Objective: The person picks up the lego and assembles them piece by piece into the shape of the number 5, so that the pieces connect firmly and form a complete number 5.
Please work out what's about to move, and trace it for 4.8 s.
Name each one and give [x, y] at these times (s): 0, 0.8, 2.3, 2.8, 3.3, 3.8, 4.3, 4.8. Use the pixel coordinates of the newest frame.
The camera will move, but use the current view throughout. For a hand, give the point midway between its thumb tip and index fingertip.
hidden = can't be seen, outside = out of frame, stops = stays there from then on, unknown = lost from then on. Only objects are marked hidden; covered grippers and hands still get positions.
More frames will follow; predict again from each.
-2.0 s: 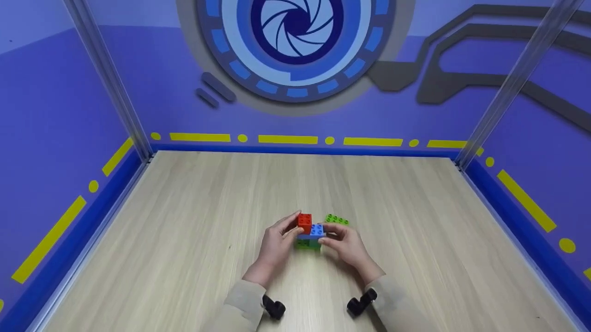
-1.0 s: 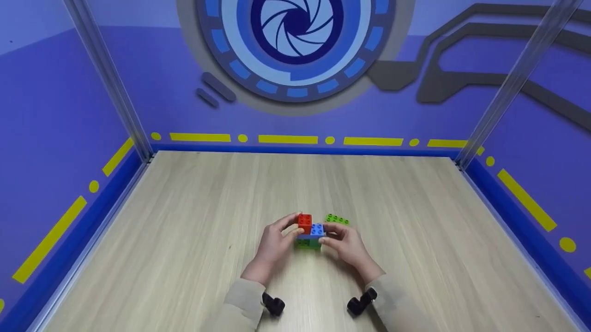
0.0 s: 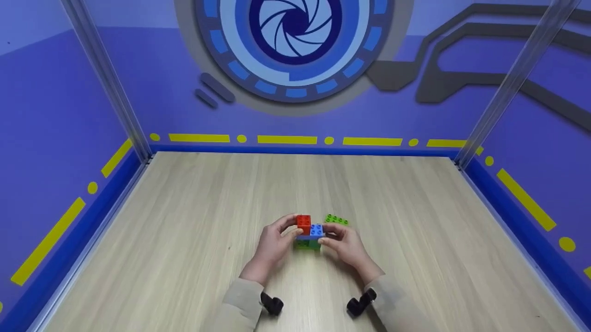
right hand: [322, 235] [323, 235] [322, 234] [322, 235] [322, 235] [324, 233] [328, 227] [341, 222]

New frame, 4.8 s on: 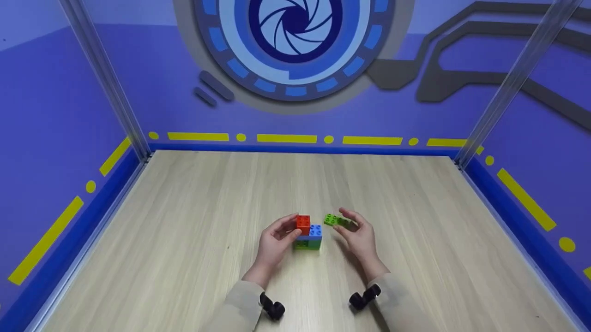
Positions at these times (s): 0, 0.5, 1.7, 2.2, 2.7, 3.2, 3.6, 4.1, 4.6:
lime green flat lego plate: [336, 220] [336, 221] [334, 219] [333, 214] [327, 211] [318, 214] [312, 218] stops
right hand: [341, 221] [345, 225] [341, 223] [342, 217] [337, 214] [328, 217] [323, 220] stops

